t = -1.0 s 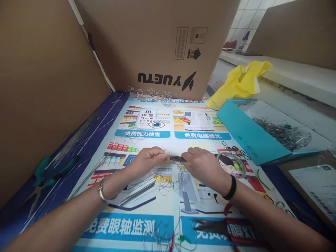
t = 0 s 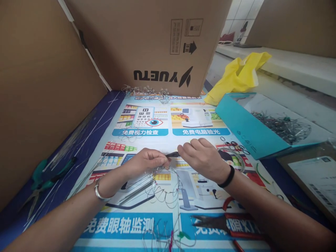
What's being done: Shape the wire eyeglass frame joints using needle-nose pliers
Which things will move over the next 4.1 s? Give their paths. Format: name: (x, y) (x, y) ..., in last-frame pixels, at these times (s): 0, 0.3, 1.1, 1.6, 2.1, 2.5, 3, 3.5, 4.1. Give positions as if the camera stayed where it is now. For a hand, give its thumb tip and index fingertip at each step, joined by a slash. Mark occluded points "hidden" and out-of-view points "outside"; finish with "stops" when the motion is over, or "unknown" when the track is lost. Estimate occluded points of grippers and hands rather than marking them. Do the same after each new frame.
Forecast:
needle-nose pliers: (178, 154) (180, 150) (181, 155) (183, 150) (187, 145) (185, 149) stops
looped wire frame: (163, 184) (165, 181) (164, 182) (163, 177) (165, 170) (167, 168) stops
left hand: (167, 160)/(168, 167) (167, 157)/(170, 165) (165, 157)/(168, 164) (163, 154)/(166, 161) (162, 150)/(164, 155) (162, 150)/(164, 154) (162, 149)/(164, 154) (162, 149)/(164, 154) (163, 153)/(164, 155)
right hand: (185, 151)/(183, 150) (187, 149)/(184, 146) (186, 151)/(185, 152) (188, 149)/(188, 151) (187, 145)/(186, 143) (188, 147)/(185, 143) (188, 146)/(186, 143) (189, 145)/(187, 143) (185, 148)/(184, 147)

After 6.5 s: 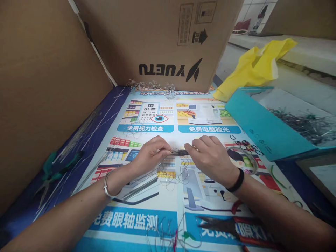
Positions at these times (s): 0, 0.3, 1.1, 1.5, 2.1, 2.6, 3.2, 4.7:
right hand: (191, 149)/(187, 147) (190, 148)/(189, 148) (190, 151)/(188, 150) (190, 151)/(193, 155) (192, 151)/(194, 156) (192, 150)/(191, 151) (191, 154)/(191, 157) (191, 153)/(190, 157)

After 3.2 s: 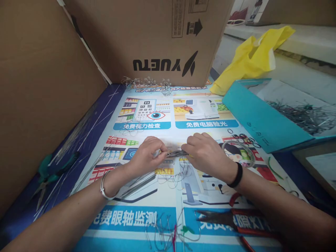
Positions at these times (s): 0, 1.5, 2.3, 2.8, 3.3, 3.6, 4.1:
left hand: (166, 151)/(166, 154) (167, 149)/(166, 151) (167, 147)/(164, 149) (167, 146)/(163, 148) stops

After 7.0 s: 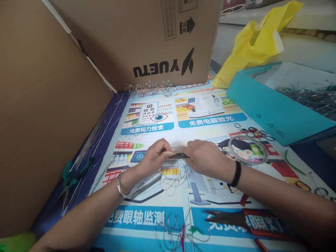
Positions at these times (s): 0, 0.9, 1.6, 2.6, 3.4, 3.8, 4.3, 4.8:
looped wire frame: (173, 174) (170, 160) stops
left hand: (173, 151)/(170, 155) (164, 143)/(163, 146) (166, 144)/(169, 146) (163, 148)/(163, 153) (163, 147)/(161, 151) (164, 146)/(162, 151) stops
right hand: (187, 157)/(188, 156) (182, 156)/(191, 159) (183, 156)/(185, 159) (186, 161)/(181, 160) stops

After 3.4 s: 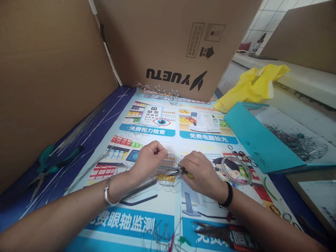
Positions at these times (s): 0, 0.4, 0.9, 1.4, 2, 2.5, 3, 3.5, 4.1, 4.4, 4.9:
left hand: (166, 152)/(163, 155) (166, 151)/(163, 155) (167, 149)/(165, 151) (167, 150)/(164, 153) (164, 150)/(162, 152) (167, 148)/(163, 148) (170, 151)/(166, 152) (169, 148)/(171, 148) (170, 149)/(173, 150) (170, 151)/(173, 152) (169, 152)/(173, 155)

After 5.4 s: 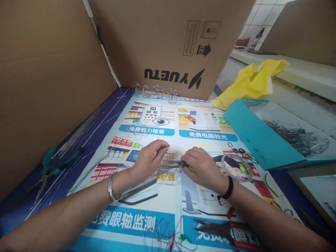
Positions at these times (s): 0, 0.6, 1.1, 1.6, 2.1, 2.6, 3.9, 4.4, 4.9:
needle-nose pliers: (183, 164) (184, 156) stops
right hand: (184, 164)/(182, 163) (186, 155)/(187, 156) (186, 156)/(187, 158) (186, 157)/(186, 158) (186, 156)/(187, 158) (186, 157)/(188, 158) (185, 156)/(188, 158) (186, 157)/(188, 158) (186, 159)/(187, 159)

